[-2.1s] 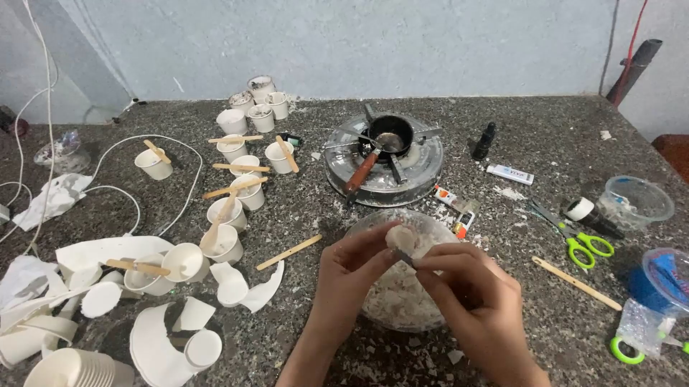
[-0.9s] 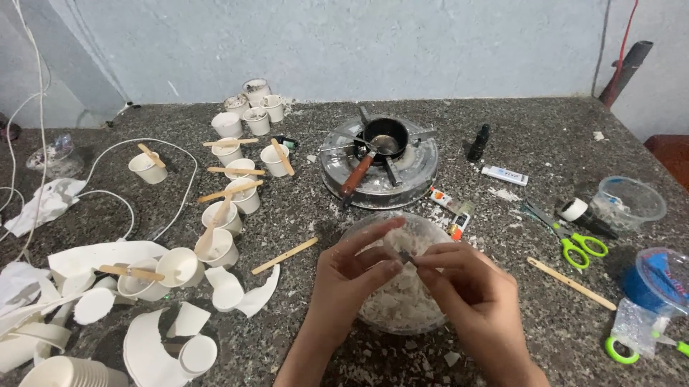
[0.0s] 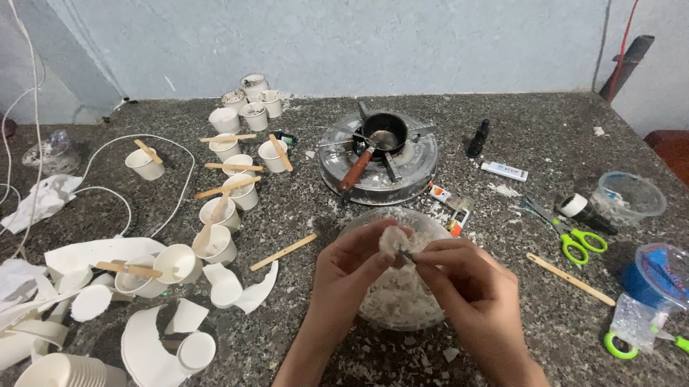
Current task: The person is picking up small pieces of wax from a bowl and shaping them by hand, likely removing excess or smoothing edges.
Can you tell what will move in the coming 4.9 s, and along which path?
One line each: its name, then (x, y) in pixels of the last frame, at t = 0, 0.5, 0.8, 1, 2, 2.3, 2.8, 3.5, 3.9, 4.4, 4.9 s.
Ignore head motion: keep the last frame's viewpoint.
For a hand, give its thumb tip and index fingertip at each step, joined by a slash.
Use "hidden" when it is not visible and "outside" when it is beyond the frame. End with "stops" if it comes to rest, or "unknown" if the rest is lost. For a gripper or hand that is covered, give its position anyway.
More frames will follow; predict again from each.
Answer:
small metal blade: (406, 256) (410, 248) (415, 244) (413, 240) (410, 255) (416, 255) (415, 255) (418, 249) (406, 243) (415, 240) (413, 241)
left hand: (391, 253)/(398, 223) (396, 257)/(400, 227) (398, 258)/(403, 226) (388, 249)/(392, 220) (394, 257)/(396, 224) (397, 259)/(398, 227) (398, 260)/(401, 230) (407, 270)/(399, 226) (398, 253)/(392, 224) (376, 234)/(393, 220) (387, 244)/(388, 215)
right hand: (423, 268)/(417, 263) (424, 265)/(418, 258) (426, 259)/(419, 254) (431, 253)/(417, 251) (420, 270)/(415, 260) (422, 266)/(419, 259) (422, 265)/(419, 257) (423, 260)/(417, 253) (423, 260)/(412, 252) (434, 254)/(415, 252) (430, 258)/(420, 237)

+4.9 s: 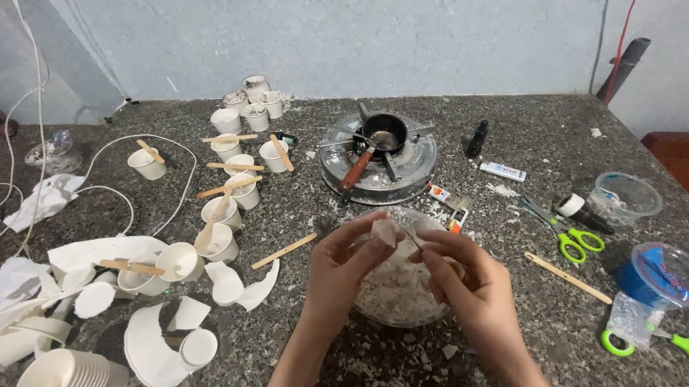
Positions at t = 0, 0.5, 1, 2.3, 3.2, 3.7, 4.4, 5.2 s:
small white wax piece: (384, 232) (395, 240) (397, 243) (399, 244) (385, 228) (387, 232) (395, 243) (386, 232)
small metal blade: (412, 240) (404, 251) (410, 247) (411, 255) (411, 241) (404, 246) (411, 248) (404, 254)
left hand: (386, 242)/(387, 214) (392, 246)/(399, 226) (393, 247)/(400, 229) (395, 248)/(401, 231) (383, 237)/(389, 213) (391, 244)/(394, 218) (397, 250)/(405, 228) (391, 245)/(394, 218)
right hand: (429, 256)/(419, 236) (417, 265)/(412, 260) (426, 259)/(419, 253) (421, 260)/(414, 256) (426, 255)/(418, 249) (416, 262)/(410, 253) (420, 260)/(414, 256) (415, 265)/(407, 260)

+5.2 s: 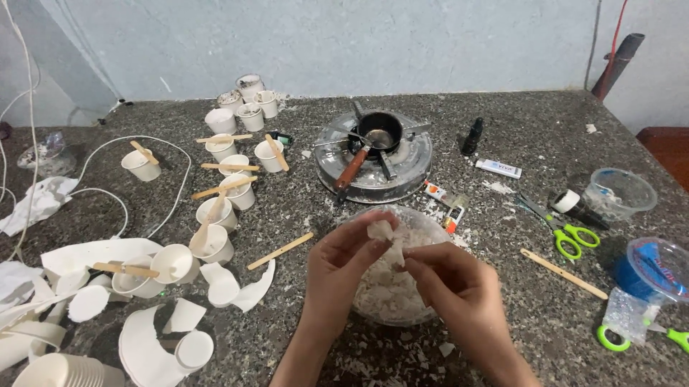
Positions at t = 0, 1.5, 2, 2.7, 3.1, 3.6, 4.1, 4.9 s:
small white wax piece: (380, 230) (384, 236) (392, 242) (381, 232) (386, 239) (394, 245) (383, 234) (392, 241)
left hand: (385, 243)/(388, 216) (390, 245)/(395, 222) (392, 254)/(395, 221) (387, 243)/(390, 218) (391, 248)/(394, 225) (397, 256)/(398, 222) (392, 246)/(396, 222) (393, 253)/(392, 216)

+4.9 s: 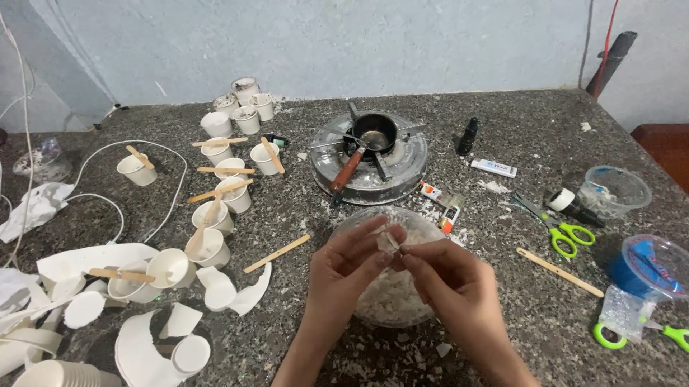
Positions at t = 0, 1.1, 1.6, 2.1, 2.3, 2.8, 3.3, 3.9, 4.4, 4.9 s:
left hand: (388, 255)/(386, 218) (379, 245)/(383, 214) (379, 245)/(381, 214) (383, 252)/(386, 219) (384, 254)/(387, 220) (379, 246)/(381, 213) (379, 244)/(378, 212) (386, 251)/(387, 219) (388, 255)/(389, 220) (379, 243)/(380, 213)

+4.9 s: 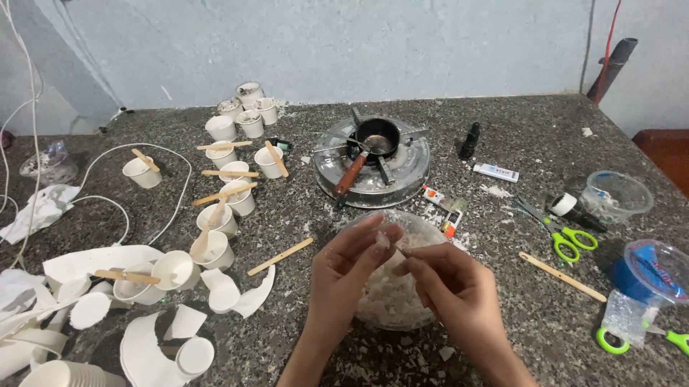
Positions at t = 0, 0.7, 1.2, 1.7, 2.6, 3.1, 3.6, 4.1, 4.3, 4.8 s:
left hand: (383, 246)/(384, 216) (388, 251)/(387, 219) (393, 257)/(392, 226) (391, 258)/(391, 224) (381, 246)/(373, 208) (388, 254)/(378, 219) (388, 255)/(382, 223) (387, 254)/(379, 215) stops
right hand: (412, 262)/(403, 260) (407, 268)/(397, 264) (407, 268)/(398, 264) (410, 263)/(400, 263) (418, 258)/(402, 238) (409, 267)/(395, 248) (407, 268)/(394, 248) (405, 270)/(392, 250) (404, 273)/(392, 248) (406, 267)/(393, 247)

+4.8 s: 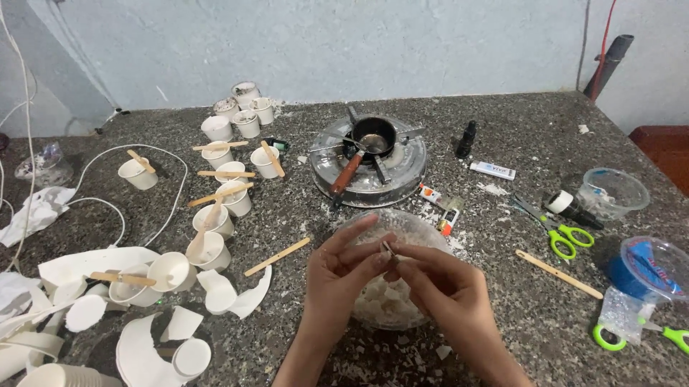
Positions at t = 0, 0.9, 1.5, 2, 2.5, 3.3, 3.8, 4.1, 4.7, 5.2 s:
left hand: (385, 258)/(376, 215) (381, 254)/(376, 223) (384, 256)/(379, 219) (381, 256)/(374, 219) (382, 255)/(374, 219) (383, 259)/(377, 225) (386, 260)/(379, 224) (388, 258)/(378, 219) (390, 258)/(376, 217) (378, 244)/(368, 220)
right hand: (402, 266)/(388, 247) (403, 271)/(388, 255) (402, 268)/(388, 258) (406, 275)/(394, 261) (405, 278)/(385, 252) (405, 271)/(388, 263) (399, 269)/(385, 263) (402, 266)/(388, 261) (403, 266)/(386, 252) (413, 262)/(398, 251)

